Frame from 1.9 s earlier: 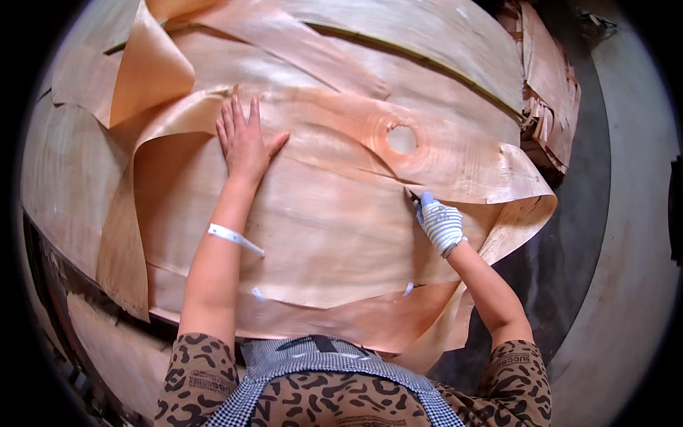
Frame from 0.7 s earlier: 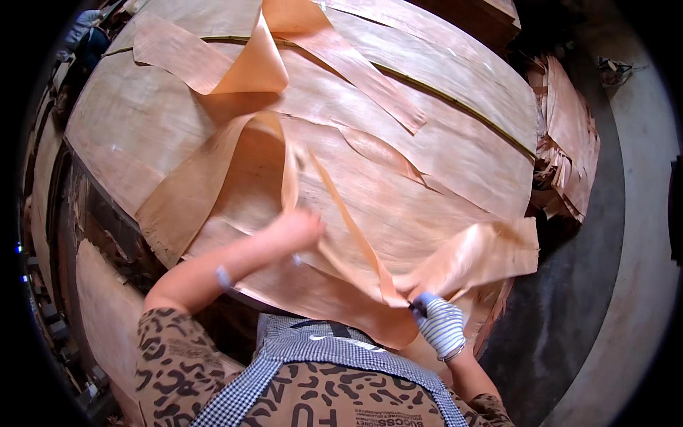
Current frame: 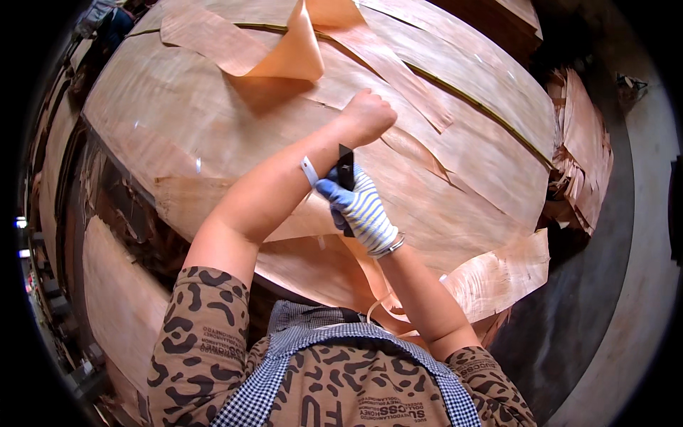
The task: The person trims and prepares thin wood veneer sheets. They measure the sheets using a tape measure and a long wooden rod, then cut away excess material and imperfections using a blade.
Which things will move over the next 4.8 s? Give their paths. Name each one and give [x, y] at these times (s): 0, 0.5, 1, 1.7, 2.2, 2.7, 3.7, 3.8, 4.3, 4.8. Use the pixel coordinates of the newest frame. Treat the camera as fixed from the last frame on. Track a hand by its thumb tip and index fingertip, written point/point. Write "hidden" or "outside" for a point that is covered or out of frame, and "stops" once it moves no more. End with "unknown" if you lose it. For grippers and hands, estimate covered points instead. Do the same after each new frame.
small black cutting blade: [346, 171] [393, 128] [395, 140] [455, 242] [410, 366] [388, 407] outside outside hidden outside
veneer strip with a knot hole: [371, 280] [371, 280] [371, 280] [371, 280] [352, 304] [360, 371] [413, 424] [413, 424] hidden hidden
long curled veneer strip: [307, 23] [307, 23] [307, 23] [307, 23] [342, 29] [367, 60] outside [473, 392] outside outside
strip of white tape: [312, 174] [378, 135] [408, 158] [442, 187] stops
left hand: [379, 120]/[379, 123] [347, 119]/[353, 100] [360, 141]/[370, 126] [388, 109]/[388, 86] [322, 42]/[324, 37] [319, 90]/[321, 61] [448, 405]/[459, 398] [430, 391]/[440, 383] [474, 375]/[480, 369] [517, 332]/[520, 328]
right hand: [320, 181]/[325, 179] [378, 135]/[379, 139] [398, 145]/[401, 148] [447, 244]/[450, 247] [405, 368]/[408, 369] [385, 405]/[380, 405] outside outside unknown

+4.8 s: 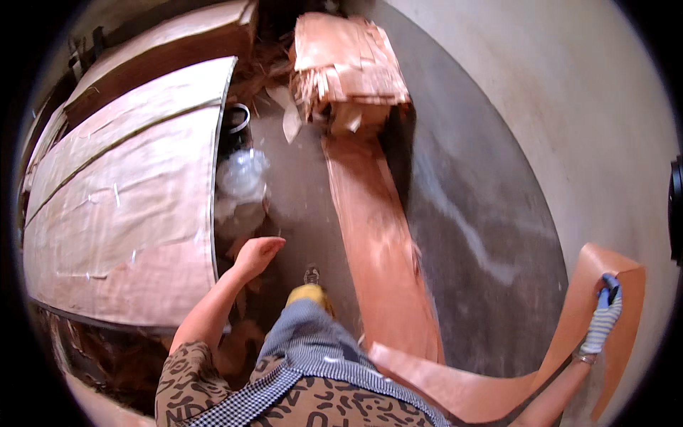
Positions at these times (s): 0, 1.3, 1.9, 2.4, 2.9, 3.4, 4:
small black cutting blade: [609, 288] hidden [281, 78] [284, 134] hidden hidden hidden
long bamboo rod: [96, 157] [120, 173] [167, 130] [192, 262] [283, 296] [257, 300] [240, 279]
large patched veneer sheet: [120, 176] [120, 176] [120, 176] [120, 176] [120, 176] [120, 176] [107, 200]
left hand: [278, 248]/[282, 241] [220, 126]/[223, 129] [280, 75]/[278, 74] [167, 241]/[152, 240] [227, 329]/[229, 348] [216, 327]/[222, 348] [180, 258]/[183, 263]
right hand: [605, 290]/[606, 279] [378, 21]/[381, 19] [284, 80]/[276, 87] [288, 138]/[282, 142] [310, 143]/[306, 146] [317, 154]/[314, 158] [313, 157]/[309, 160]

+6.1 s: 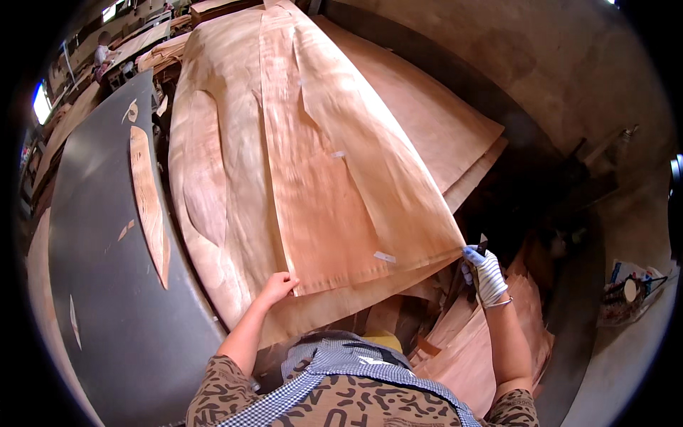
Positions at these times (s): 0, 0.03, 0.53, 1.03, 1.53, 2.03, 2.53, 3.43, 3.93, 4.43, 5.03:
small black cutting blade: [481, 247] [484, 240] [535, 160] [530, 167] [509, 164] [505, 169] [499, 176] [491, 200] [494, 237] [519, 199] [488, 190]
long bamboo rod: hidden hidden hidden hidden hidden hidden hidden [484, 190] [468, 183] [505, 179] [483, 185]
large patched veneer sheet: [293, 160] [299, 159] [367, 136] [364, 118] [376, 111] [377, 131] [374, 151] [403, 152] [402, 132] [416, 114] [424, 118]
left hand: [298, 282]/[296, 291] [303, 279]/[301, 288] [335, 265]/[341, 260] [345, 277]/[346, 271] [342, 276]/[340, 270] [336, 277]/[333, 273] [350, 273]/[349, 274] [359, 279]/[371, 286] [429, 239]/[422, 229] [413, 251]/[407, 242] [411, 252]/[401, 248]
right hand: [467, 250]/[466, 253] [470, 243]/[469, 245] [525, 164]/[528, 166] [519, 169]/[521, 170] [500, 169]/[503, 171] [497, 168]/[499, 170] [494, 176]/[495, 177] [497, 203]/[496, 196] [495, 243]/[492, 242] [516, 198]/[519, 200] [484, 189]/[486, 194]

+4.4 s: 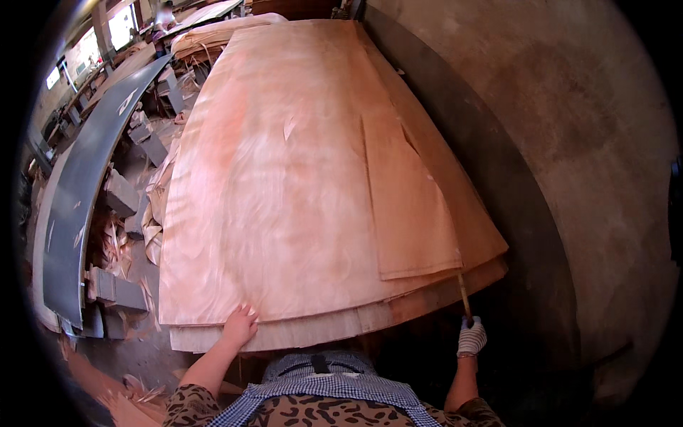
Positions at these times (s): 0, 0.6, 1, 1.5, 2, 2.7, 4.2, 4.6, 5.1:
small black cutting blade: [470, 322] [410, 298] [505, 278] [432, 275] [403, 285] [400, 263] [81, 270] [51, 298] [46, 305]
long bamboo rod: [462, 286] [405, 288] [500, 265] [388, 136] [368, 154] [361, 142] [56, 230] hidden hidden
large patched veneer sheet: [309, 160] [334, 167] [331, 161] [304, 146] stops
small veneer scrap: [289, 128] [289, 128] [289, 128] [289, 128] [301, 135] [131, 345] hidden hidden hidden
left hand: [255, 326]/[257, 314] [253, 327]/[251, 317] [253, 327]/[251, 318] [264, 247]/[264, 243] [308, 154]/[304, 143] [159, 369]/[160, 371] [121, 391]/[119, 389] [122, 416]/[122, 416] unknown
right hand: [464, 321]/[470, 323] [402, 296]/[403, 302] [496, 274]/[504, 275] [421, 269]/[425, 274] [394, 280]/[406, 282] [395, 262]/[404, 262] [76, 264]/[79, 268] [43, 286]/[45, 289] [44, 303]/[45, 304]

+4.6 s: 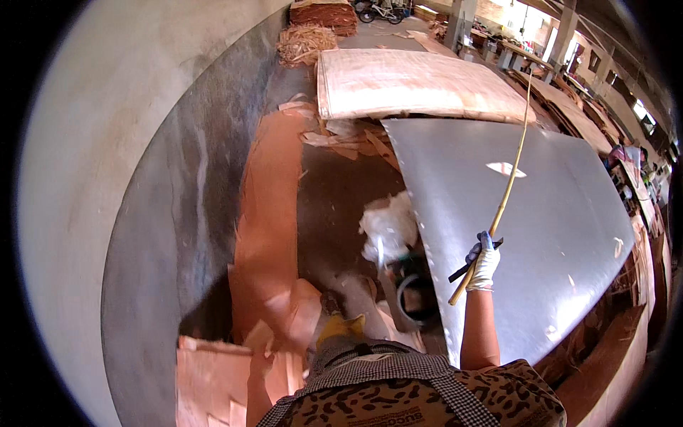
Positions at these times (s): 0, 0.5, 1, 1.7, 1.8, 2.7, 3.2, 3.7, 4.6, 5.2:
small black cutting blade: [471, 265] [407, 167] [302, 119] [328, 128] [326, 132] [338, 126] [316, 103] [312, 98] [302, 70] [277, 92]
long bamboo rod: [508, 190] [427, 116] [352, 84] [340, 67] [343, 72] [351, 87] [308, 100] [373, 88] [373, 49] hidden
large cracked veneer sheet: [422, 83] [422, 83] [422, 83] [422, 83] [422, 83] [356, 93] [366, 87] [371, 78] [363, 49] [386, 74]
left hand: [274, 351]/[269, 340] [295, 181]/[298, 178] [281, 120]/[281, 122] [303, 74]/[305, 74] [303, 77]/[306, 77] [306, 89]/[310, 84] [327, 75]/[328, 78] [321, 74]/[321, 77] [310, 68]/[311, 72] [317, 99]/[314, 103]
right hand: [485, 233]/[480, 237] [407, 158]/[406, 163] [300, 119]/[301, 121] [325, 127]/[326, 127] [325, 130]/[326, 131] [335, 123]/[337, 125] [317, 100]/[319, 102] [310, 98]/[313, 97] [315, 68]/[314, 70] [292, 91]/[290, 94]

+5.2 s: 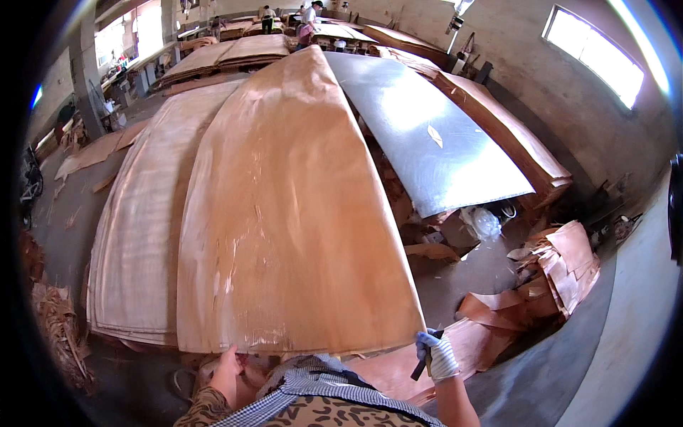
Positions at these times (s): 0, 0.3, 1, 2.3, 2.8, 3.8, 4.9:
small black cutting blade: [425, 359] [482, 292] [529, 198] [516, 228] [511, 200] [508, 209] [497, 197]
long bamboo rod: hidden hidden hidden [505, 214] [495, 190] [474, 146] [463, 154]
large cracked veneer sheet: [293, 192] [368, 155] [458, 138] [463, 140] [462, 145] [474, 136] [481, 153]
left hand: [232, 343]/[238, 349] [286, 297]/[291, 303] [440, 210]/[445, 215] [448, 217]/[448, 222] [456, 213]/[458, 216] [461, 201]/[462, 204] [452, 215]/[455, 224]
right hand: [420, 333]/[421, 335] [476, 270]/[476, 271] [521, 200]/[522, 200] [512, 229]/[514, 229] [510, 200]/[510, 201] [503, 204]/[504, 206] [496, 195]/[494, 195]

